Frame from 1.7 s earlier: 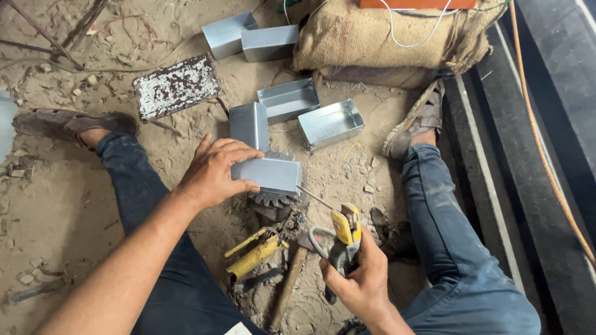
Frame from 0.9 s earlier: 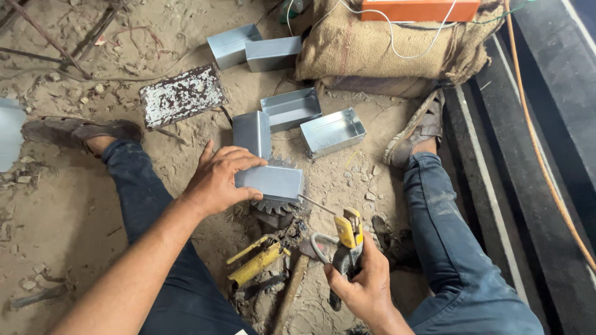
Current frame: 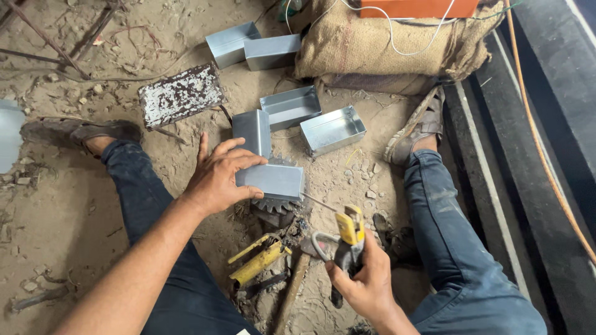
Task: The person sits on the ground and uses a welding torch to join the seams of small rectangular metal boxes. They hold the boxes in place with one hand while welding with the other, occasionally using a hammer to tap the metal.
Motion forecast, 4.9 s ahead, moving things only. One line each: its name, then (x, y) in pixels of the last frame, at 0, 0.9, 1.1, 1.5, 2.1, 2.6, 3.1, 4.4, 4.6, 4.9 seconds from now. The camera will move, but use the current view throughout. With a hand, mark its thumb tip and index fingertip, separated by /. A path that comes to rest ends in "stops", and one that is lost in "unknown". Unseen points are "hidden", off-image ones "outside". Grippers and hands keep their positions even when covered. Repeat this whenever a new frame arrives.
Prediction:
yellow and black welding electrode holder: (348, 248) (352, 244) (357, 245) (355, 247) (354, 243) (361, 239) (355, 241) (353, 236) (361, 230) (349, 226)
right hand: (329, 262)/(344, 236) (337, 262)/(345, 227) (337, 257)/(354, 227) (336, 261)/(352, 228) (334, 258)/(353, 213) (341, 250)/(357, 226) (334, 253)/(350, 228) (339, 258)/(347, 214) (337, 241)/(355, 214) (327, 236)/(346, 217)

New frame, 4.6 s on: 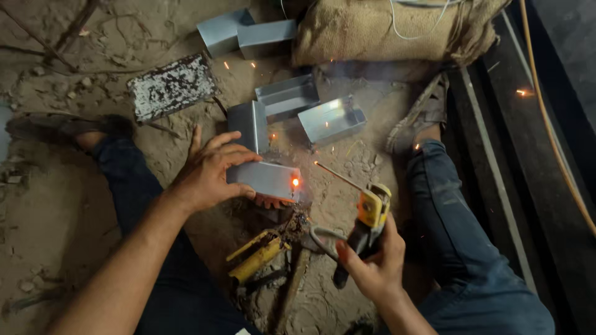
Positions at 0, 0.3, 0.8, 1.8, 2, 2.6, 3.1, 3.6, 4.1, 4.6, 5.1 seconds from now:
yellow and black welding electrode holder: (364, 231) (351, 226) (348, 226) (349, 227) (348, 227) (346, 228) (349, 227) (347, 229) (348, 228) (371, 223) (368, 228)
left hand: (251, 197)/(256, 163) (252, 196)/(258, 163) (253, 199)/(258, 164) (252, 197)/(258, 163) (254, 199)/(258, 164) (253, 199)/(258, 164) (254, 201)/(259, 164) (252, 197)/(258, 163) (253, 193)/(260, 157) (252, 197)/(258, 161) (251, 154)/(263, 150)
right hand: (339, 242)/(358, 213) (329, 237)/(348, 217) (326, 239)/(343, 215) (328, 239)/(346, 217) (326, 239)/(344, 215) (327, 241)/(343, 216) (329, 239)/(342, 214) (327, 241)/(344, 213) (331, 244)/(345, 206) (349, 231)/(368, 211) (345, 236)/(363, 213)

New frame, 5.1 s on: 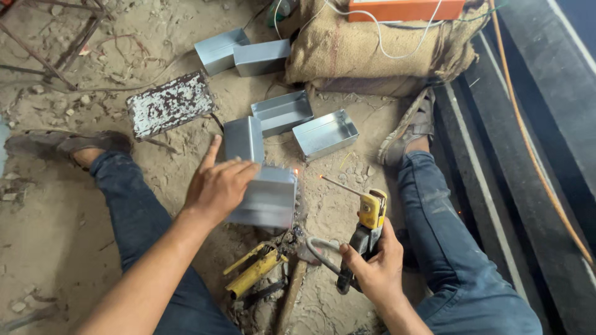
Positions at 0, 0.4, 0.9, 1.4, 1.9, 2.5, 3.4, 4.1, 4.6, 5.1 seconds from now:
rectangular sheet-metal box: (261, 197) (259, 198) (250, 196) (257, 202) (263, 189) (266, 191) (269, 183) (252, 181) (263, 203) (257, 194)
yellow and black welding electrode holder: (364, 236) (362, 240) (365, 243) (371, 257) (345, 251) (331, 236) (359, 194) (348, 197) stops
wooden-handled hammer: (295, 281) (295, 281) (295, 281) (295, 281) (295, 281) (295, 281) (295, 281) (295, 281) (309, 285) (322, 280)
left hand: (249, 169)/(260, 165) (255, 179)/(252, 164) (269, 229)/(264, 221) (256, 203)/(258, 192) (252, 214)/(250, 170) (252, 210)/(257, 174) (258, 205)/(257, 167) (270, 200)/(267, 205) (261, 183)/(255, 178) (238, 173)/(243, 163)
right hand: (342, 245)/(359, 222) (341, 251)/(358, 227) (342, 249)/(364, 221) (346, 252)/(365, 227) (326, 254)/(344, 219) (322, 251)/(338, 224) (357, 188)/(357, 186) (316, 244)/(320, 247) (296, 292)/(311, 299) (316, 271)/(316, 279)

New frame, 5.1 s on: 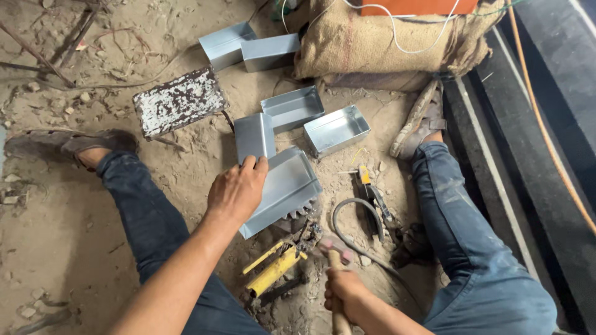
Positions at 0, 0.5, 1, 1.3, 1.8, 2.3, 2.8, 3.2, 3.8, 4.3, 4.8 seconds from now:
rectangular sheet-metal box: (275, 191) (274, 190) (273, 194) (265, 181) (269, 186) (272, 190) (268, 180) (270, 180) (271, 179) (272, 185) (280, 195)
wooden-handled hammer: (337, 277) (326, 241) (366, 250) (375, 243) (356, 250) (337, 235) (319, 251) (306, 256) (318, 258) (346, 261) (339, 287)
left hand: (255, 169)/(259, 159) (254, 167)/(257, 166) (256, 173)/(257, 167) (249, 176)/(246, 164) (255, 183)/(256, 177) (259, 187)/(259, 182) (256, 183)/(258, 178) (273, 189)/(264, 180) (262, 186)/(262, 179) (252, 180)/(254, 169) (260, 179)/(261, 187)
right hand: (328, 268)/(329, 276) (327, 249)/(318, 254) (365, 255)/(353, 267) (373, 249)/(363, 257) (356, 250)/(335, 259) (342, 229)/(331, 257) (327, 251)/(324, 272) (306, 255)/(299, 272) (322, 269)/(315, 277) (336, 266)/(341, 276) (329, 291)/(331, 294)

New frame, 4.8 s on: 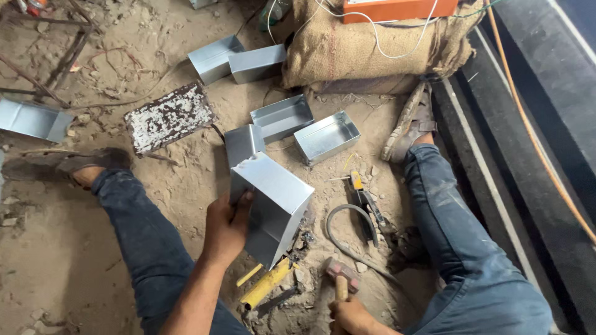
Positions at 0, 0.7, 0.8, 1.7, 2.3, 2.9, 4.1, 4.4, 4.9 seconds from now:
rectangular sheet-metal box: (271, 207) (266, 202) (264, 199) (269, 195) (273, 194) stops
yellow and black welding electrode holder: (364, 200) (364, 196) (362, 197) (396, 261) (374, 271) stops
wooden-handled hammer: (342, 296) outside stops
left hand: (250, 192)/(253, 199) (257, 182)/(253, 178) (266, 185)/(256, 171) (275, 225)/(253, 163) (275, 221)/(257, 164) stops
right hand: (331, 300)/(334, 303) (367, 212)/(377, 216) (368, 209)/(375, 215) (365, 254)/(379, 241) (336, 268)/(347, 260) stops

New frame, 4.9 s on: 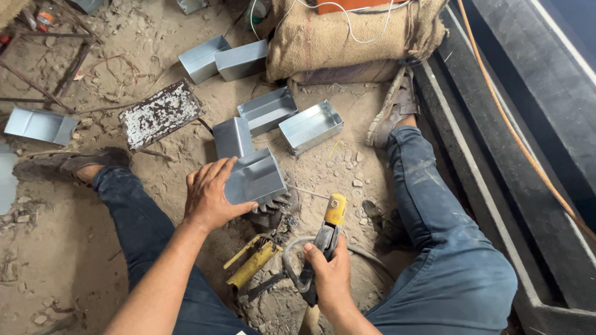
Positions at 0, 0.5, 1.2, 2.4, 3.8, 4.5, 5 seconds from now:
rectangular sheet-metal box: (250, 181) (251, 181) (236, 183) stops
yellow and black welding electrode holder: (327, 240) (328, 240) (334, 223) (316, 211) stops
left hand: (254, 207)/(232, 157) (256, 207)/(232, 156) (233, 187)/(238, 164) (224, 195)/(214, 164) (223, 195)/(209, 172) (221, 195)/(211, 171) (222, 196)/(215, 169)
right hand: (308, 246)/(318, 241) (309, 246)/(319, 239) (308, 237)/(327, 226) (297, 222)/(316, 218) stops

